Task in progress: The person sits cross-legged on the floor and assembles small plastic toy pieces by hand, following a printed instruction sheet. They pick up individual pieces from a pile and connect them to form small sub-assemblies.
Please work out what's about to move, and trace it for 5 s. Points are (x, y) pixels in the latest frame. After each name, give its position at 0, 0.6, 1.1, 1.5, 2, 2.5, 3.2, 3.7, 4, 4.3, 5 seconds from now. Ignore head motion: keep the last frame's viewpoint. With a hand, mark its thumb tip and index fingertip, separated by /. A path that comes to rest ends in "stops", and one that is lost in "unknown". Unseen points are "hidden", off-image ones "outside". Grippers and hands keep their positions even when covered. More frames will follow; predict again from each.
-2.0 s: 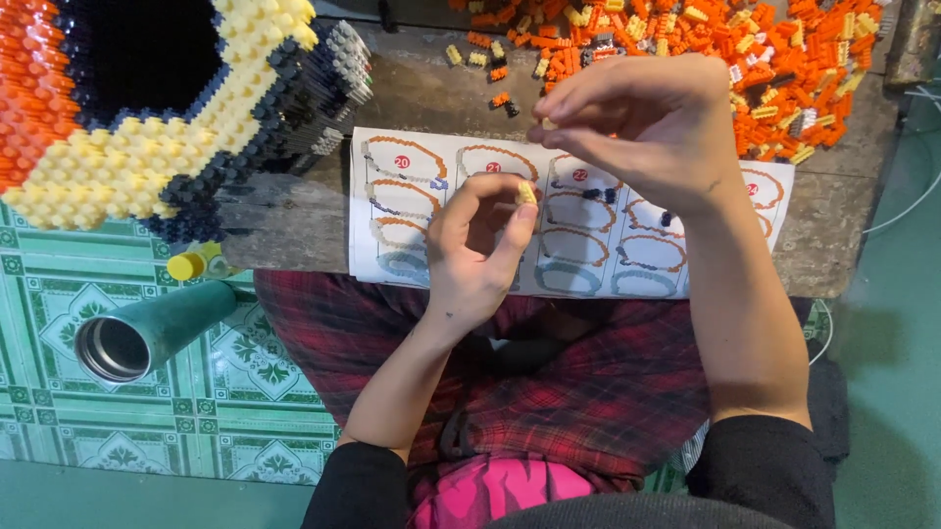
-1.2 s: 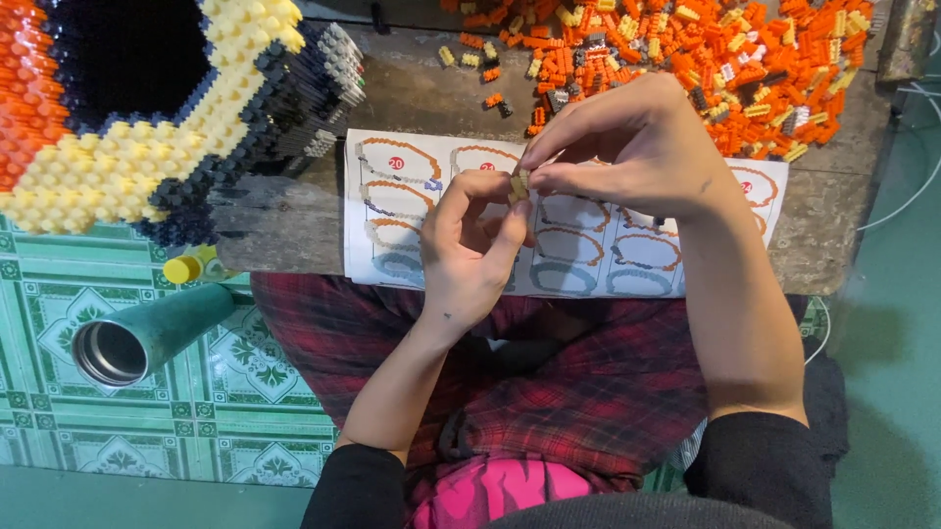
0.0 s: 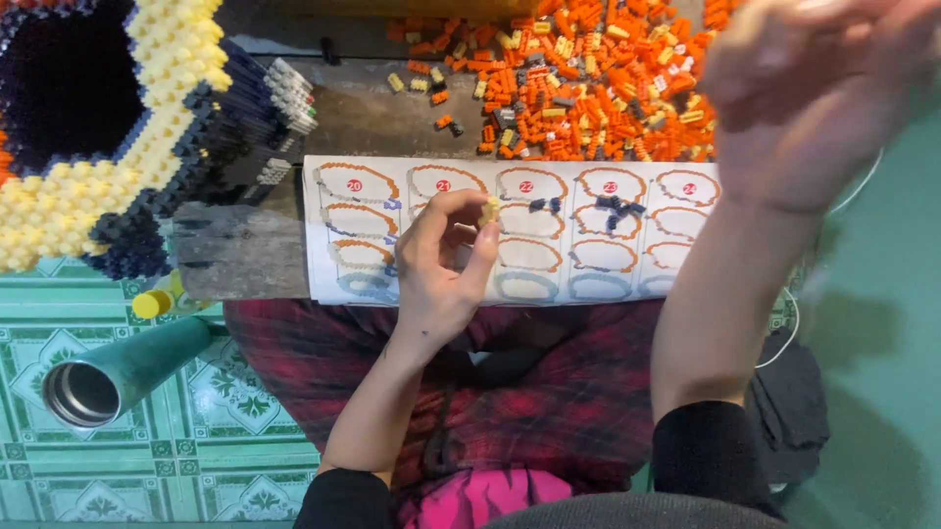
yellow and black brick chain: (488, 215) (491, 209) (495, 212) (498, 233) (511, 254) (510, 240) stops
small black brick: (612, 225) (612, 225) (612, 225) (562, 252) hidden hidden (541, 212) (532, 218) stops
left hand: (492, 227)/(488, 204) (494, 223)/(488, 203) (499, 229)/(493, 211) (505, 250)/(502, 232) (513, 259)/(511, 242) (511, 238)/(516, 231) (512, 236)/(514, 224) (513, 241)/(513, 218) stops
right hand: (922, 14)/(798, 25) (670, 94)/(673, 78) (655, 119)/(643, 120) (560, 254)/(565, 237) (548, 248)/(540, 263) (549, 218)/(553, 216) (542, 217)/(546, 194) (531, 226)/(534, 205) stops

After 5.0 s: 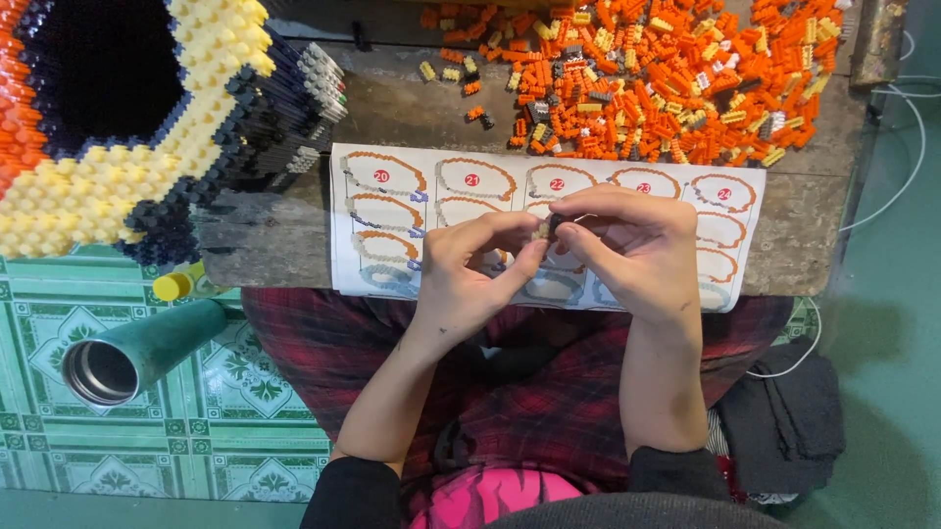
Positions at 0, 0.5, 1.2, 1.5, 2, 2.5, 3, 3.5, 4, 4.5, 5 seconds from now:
yellow and black brick chain: (541, 235) (541, 238) (534, 240) (529, 241) hidden hidden hidden hidden hidden (521, 233) (520, 235)
small black brick: (556, 222) (553, 220) (522, 205) (502, 205) (492, 198) hidden hidden hidden hidden hidden (505, 194)
left hand: (545, 244)/(542, 224) (544, 245)/(544, 223) (535, 234)/(524, 215) (525, 231)/(511, 218) (564, 281)/(573, 264) (539, 257)/(523, 198) (539, 251)/(527, 197) (537, 252)/(528, 201) (532, 252)/(531, 210) (525, 248)/(526, 226) (519, 245)/(521, 222)
right hand: (563, 231)/(562, 209) (556, 230)/(558, 207) (567, 227)/(570, 221) (541, 254)/(551, 247) (539, 246)/(529, 243) (534, 259)/(530, 238) (575, 219)/(561, 209) (587, 32)/(582, 14) (576, 66)/(574, 69) (575, 248)/(565, 248) (575, 246)/(566, 244)

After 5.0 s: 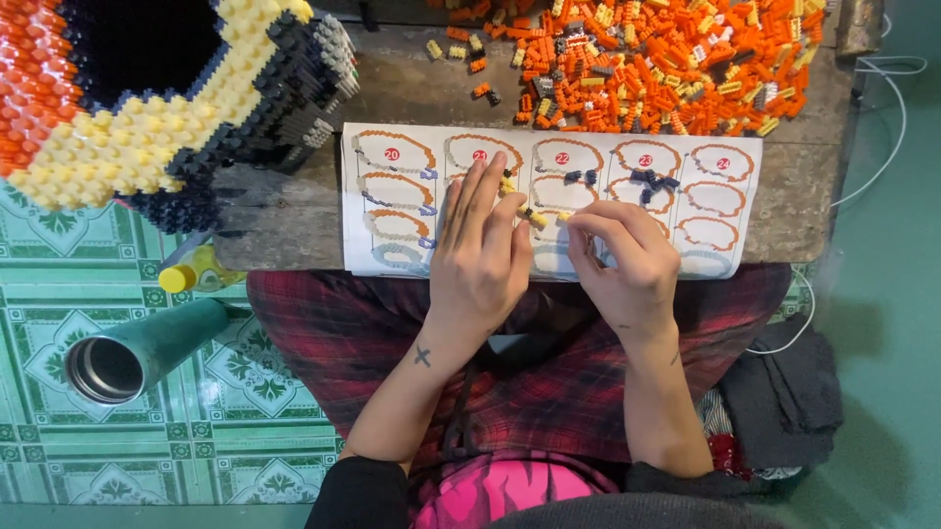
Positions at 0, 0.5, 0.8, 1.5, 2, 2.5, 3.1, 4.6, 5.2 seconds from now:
small yellow brick: (565, 216) (564, 211) (563, 210) (552, 213) (547, 212) stops
right hand: (578, 220)/(570, 216) (579, 216)/(571, 212) (577, 213)/(569, 212) (569, 217)/(559, 216) (564, 217)/(553, 213) (561, 219)/(550, 213) stops

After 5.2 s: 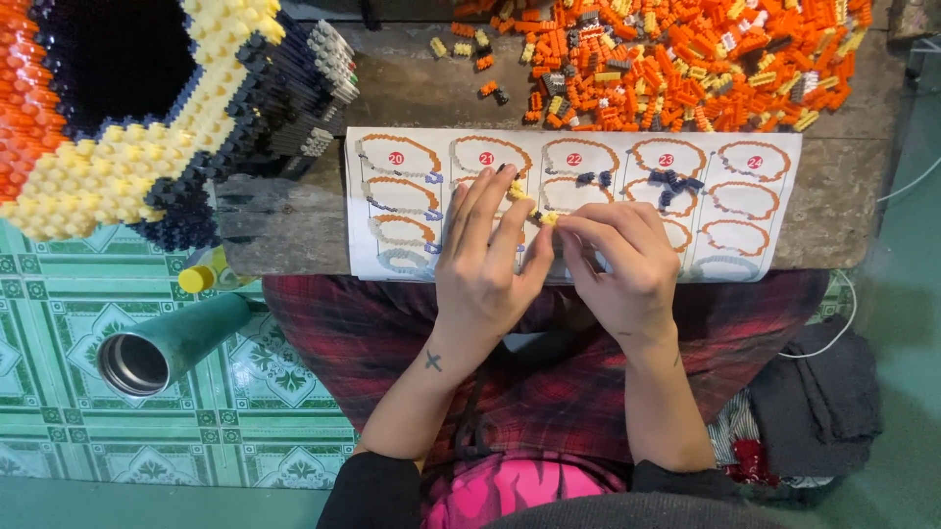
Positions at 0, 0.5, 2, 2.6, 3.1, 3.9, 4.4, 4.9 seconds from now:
small yellow brick: (551, 217) (548, 218) (558, 222) (564, 220) (564, 221) (568, 218) (569, 230) (571, 236)
right hand: (567, 224)/(559, 219) (573, 225)/(561, 217) (613, 228)/(606, 228) (576, 225)/(571, 230) (579, 224)/(572, 229) (584, 241)/(575, 227) (626, 268)/(617, 259) (702, 111)/(721, 72)

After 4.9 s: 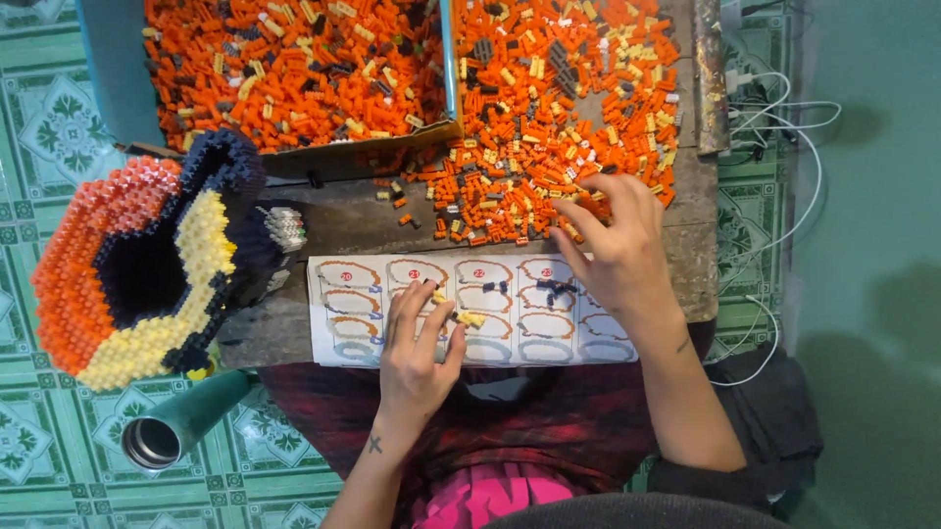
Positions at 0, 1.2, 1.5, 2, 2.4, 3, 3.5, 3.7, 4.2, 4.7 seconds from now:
small yellow brick: hidden hidden hidden hidden hidden hidden hidden (515, 317) (480, 318) (476, 318)
right hand: (555, 225)/(558, 203) (473, 205)/(498, 116) (481, 238)/(459, 183) (626, 190)/(626, 188) (597, 174)/(609, 174) (612, 168)/(617, 174) (536, 317)/(521, 319) (528, 320)/(514, 325) (493, 320)/(482, 324) (489, 320)/(478, 321)

